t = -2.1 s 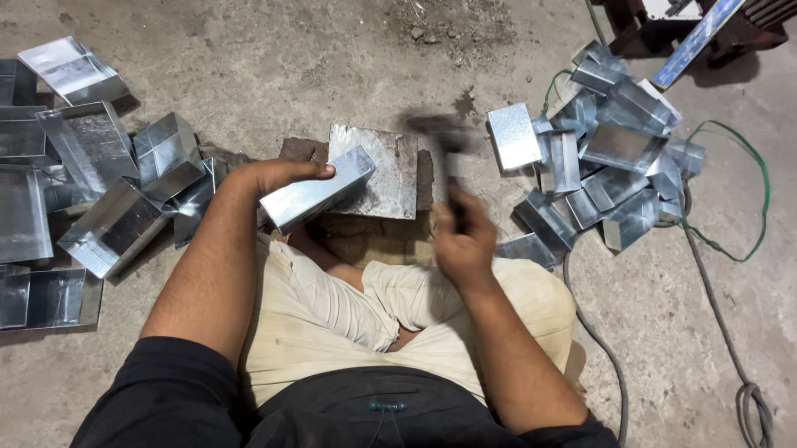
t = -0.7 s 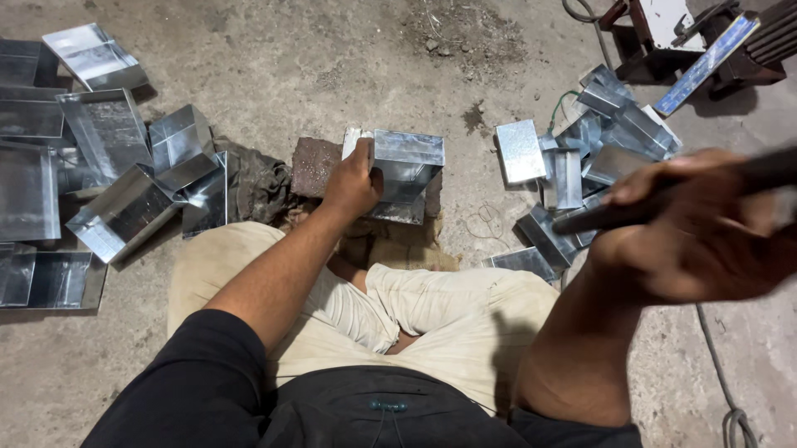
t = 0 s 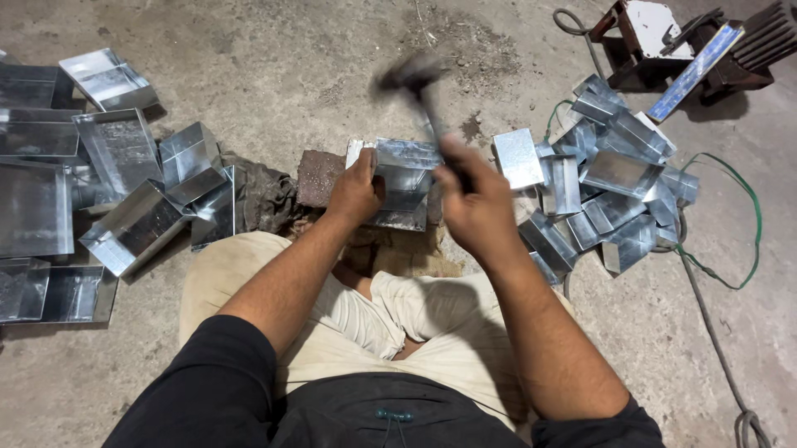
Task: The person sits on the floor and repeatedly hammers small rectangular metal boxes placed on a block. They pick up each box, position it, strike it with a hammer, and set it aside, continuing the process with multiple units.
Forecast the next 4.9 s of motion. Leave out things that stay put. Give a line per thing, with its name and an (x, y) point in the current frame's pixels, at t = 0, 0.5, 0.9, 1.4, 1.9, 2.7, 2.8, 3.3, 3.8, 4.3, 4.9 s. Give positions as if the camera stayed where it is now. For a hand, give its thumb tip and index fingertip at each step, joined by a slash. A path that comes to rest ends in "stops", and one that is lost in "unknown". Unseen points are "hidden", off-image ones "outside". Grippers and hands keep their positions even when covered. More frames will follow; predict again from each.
ball-peen hammer: (431, 118) (496, 178) (477, 184) (481, 188) (457, 204) (644, 203) (580, 198) (565, 137) (403, 146) (409, 154) (486, 216)
small rectangular metal box: (405, 178) (391, 176) (368, 181) (361, 175) (366, 191) (343, 177) (344, 175) (389, 175) (396, 179) (396, 182) (376, 215)
left hand: (378, 186)/(372, 159) (364, 176)/(384, 151) (367, 173)/(380, 163) (380, 171)/(358, 140) (350, 206)/(371, 164) (351, 179)/(360, 169) (352, 175)/(361, 167) (364, 172)/(367, 151) (371, 183)/(370, 162) (368, 189)/(370, 161) (363, 192)/(361, 175)
right hand: (434, 172)/(434, 145) (484, 215)/(504, 188) (473, 221)/(489, 197) (475, 225)/(490, 203) (461, 231)/(478, 199) (577, 219)/(609, 215) (528, 204)/(549, 198) (543, 171)/(578, 140) (417, 176)/(417, 140) (413, 187)/(417, 156) (475, 229)/(489, 215)

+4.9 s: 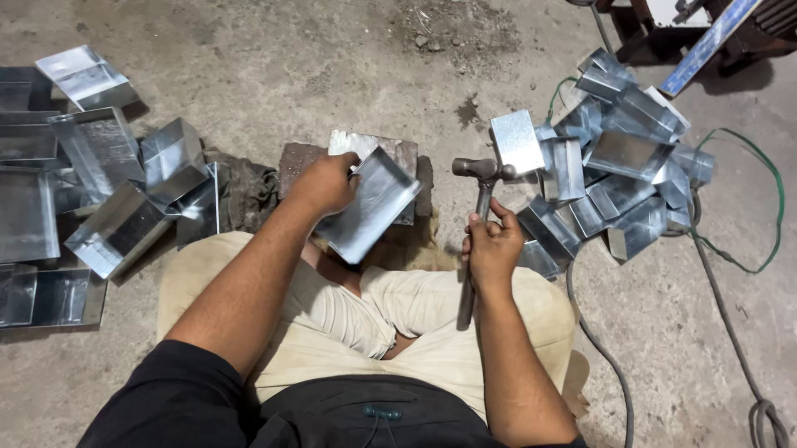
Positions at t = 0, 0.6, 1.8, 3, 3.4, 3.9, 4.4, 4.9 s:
ball-peen hammer: (483, 202) (491, 187) (444, 188) (465, 175) (468, 177) (477, 189) (478, 196) (470, 197)
small rectangular metal box: (370, 204) (347, 171) (330, 196) (376, 139) (379, 145) (358, 165) (348, 173) (355, 178)
left hand: (356, 180)/(353, 162) (354, 215)/(345, 138) (349, 183)/(321, 161) (376, 190)/(342, 107) (370, 197)/(349, 110) (382, 161)/(342, 127) (350, 162)/(304, 111) (361, 221)/(356, 144)
right hand: (472, 216)/(487, 200) (481, 219)/(499, 204) (442, 215)/(451, 190) (463, 212)/(476, 189) (464, 209)/(480, 177) (471, 214)/(486, 186) (470, 216)/(483, 192) (463, 218)/(476, 193)

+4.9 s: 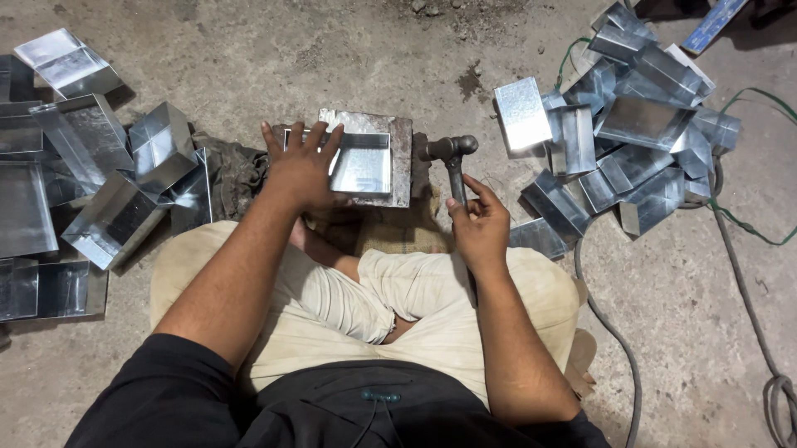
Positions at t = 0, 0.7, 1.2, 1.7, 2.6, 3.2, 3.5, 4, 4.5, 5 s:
ball-peen hammer: (456, 178) (435, 184) (408, 194) (400, 190) (424, 202) (420, 200) (413, 210) (430, 170) (401, 178) (403, 178)
small rectangular metal box: (342, 162) (343, 161) (349, 167) (679, 160) stops
small rectangular metal box: (163, 146) (163, 146) (163, 146) (163, 146) (163, 146) (220, 139) (310, 155) (321, 146) stops
left hand: (346, 206)/(338, 127) (342, 201)/(337, 126) (341, 218)/(339, 126) (654, 217)/(711, 128) (180, 195)/(156, 189) (249, 128)/(241, 121) (371, 161)/(359, 144) (325, 192)/(328, 116) stops
right hand: (449, 200)/(462, 174) (436, 209)/(444, 187) (402, 206)/(411, 192) (397, 217)/(412, 184) (418, 223)/(436, 188) (415, 211)/(423, 185) (408, 218)/(414, 195) (427, 200)/(439, 167) (401, 199)/(404, 166) (404, 202)/(410, 170)

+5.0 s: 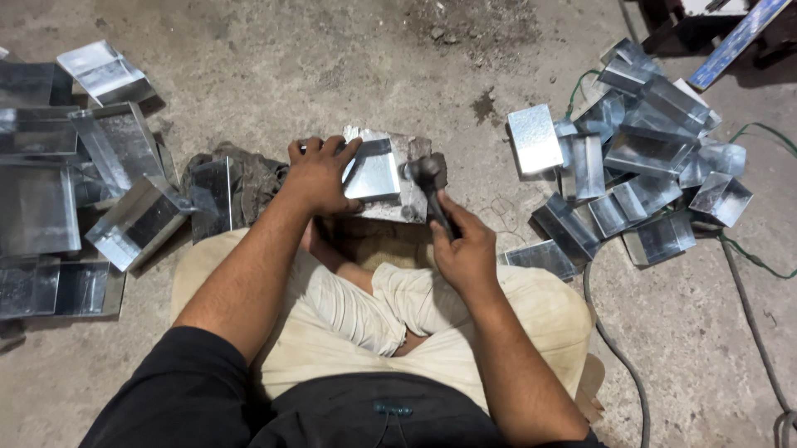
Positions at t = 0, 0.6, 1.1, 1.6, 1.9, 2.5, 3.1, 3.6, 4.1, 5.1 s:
ball-peen hammer: (433, 202) (520, 172) (440, 184) (461, 184) (562, 164) (502, 169) (741, 232) (467, 186) (459, 201) (400, 110)
small rectangular metal box: (351, 171) (333, 191) (330, 193) (363, 174) (386, 141) (383, 139) (328, 194) (345, 188) (362, 181) (397, 168)
left hand: (356, 209)/(358, 137) (348, 187)/(328, 146) (345, 182)/(326, 158) (368, 206)/(339, 114) (390, 190)/(361, 110) (389, 190)/(360, 111) (341, 179)/(327, 165) (356, 202)/(330, 137) (337, 163)/(336, 145) (379, 171)/(369, 139)
right hand: (434, 225)/(442, 193) (500, 213)/(527, 184) (438, 211)/(447, 183) (456, 210)/(470, 178) (538, 204)/(574, 172) (487, 205)/(499, 187) (678, 230)/(775, 236) (459, 211)/(473, 186) (459, 225)/(472, 199) (413, 157)/(409, 115)

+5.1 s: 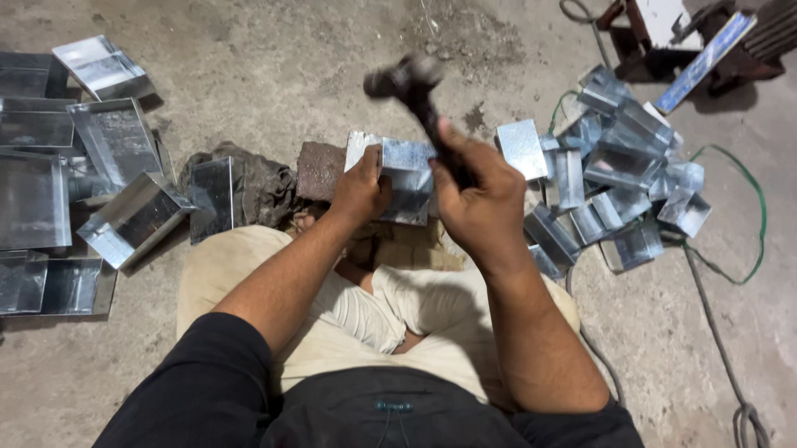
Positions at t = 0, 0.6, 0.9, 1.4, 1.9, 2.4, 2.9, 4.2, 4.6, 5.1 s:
ball-peen hammer: (428, 122) (438, 147) (500, 185) (468, 198) (422, 222) (437, 224) (438, 225) (534, 161) (449, 193) (610, 194)
small rectangular metal box: (406, 177) (404, 172) (398, 196) (370, 167) (364, 165) (366, 166) (361, 159) (359, 165) (361, 169) (365, 168)
left hand: (386, 180)/(378, 149) (386, 189)/(376, 151) (380, 180)/(374, 154) (348, 167)/(317, 131) (336, 168)/(331, 156) (340, 167)/(335, 156) (341, 150)/(327, 147) (362, 165)/(377, 153) (360, 169)/(374, 161) (367, 163)/(378, 159)
right hand: (437, 165)/(438, 126) (440, 184)/(448, 148) (483, 208)/(505, 183) (459, 220)/(476, 192) (433, 241)/(430, 214) (440, 241)/(444, 214) (439, 242)/(446, 214) (522, 195)/(544, 173) (457, 206)/(466, 188) (571, 201)/(585, 201)

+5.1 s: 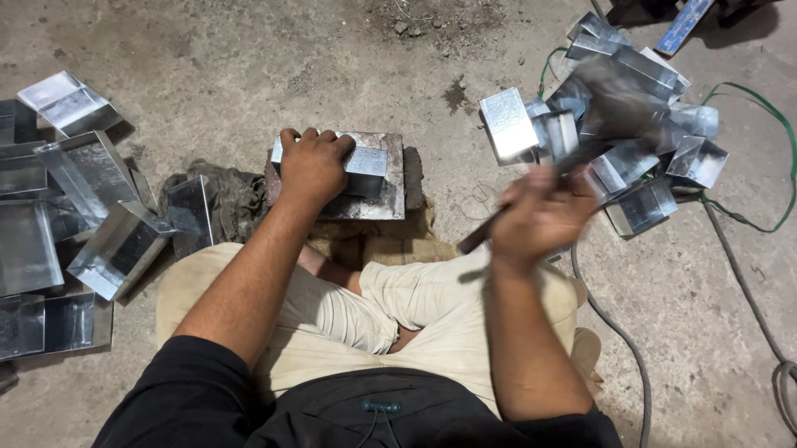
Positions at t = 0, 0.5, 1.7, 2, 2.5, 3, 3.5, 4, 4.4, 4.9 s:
ball-peen hammer: (579, 156) (440, 167) (418, 164) (508, 135) (399, 181) (425, 182) (422, 188) (433, 185) (664, 57) (450, 84)
small rectangular metal box: (333, 163) (334, 178) (329, 186) (315, 201) (295, 203) (324, 178) (329, 173) (335, 172) (364, 162) (365, 162)
left hand: (333, 158)/(344, 152) (328, 163)/(327, 147) (331, 225)/(332, 153) (322, 206)/(303, 151) (306, 194)/(288, 163) (329, 208)/(302, 140) (332, 210)/(323, 141) (345, 209)/(328, 136) (361, 214)/(344, 135) (358, 213)/(343, 135)
right hand: (538, 169)/(555, 167) (435, 195)/(448, 169) (416, 185)/(423, 163) (493, 168)/(511, 149) (402, 206)/(408, 182) (427, 209)/(435, 183) (422, 207)/(430, 186) (431, 209)/(444, 180) (603, 90)/(633, 82) (436, 123)/(447, 92)

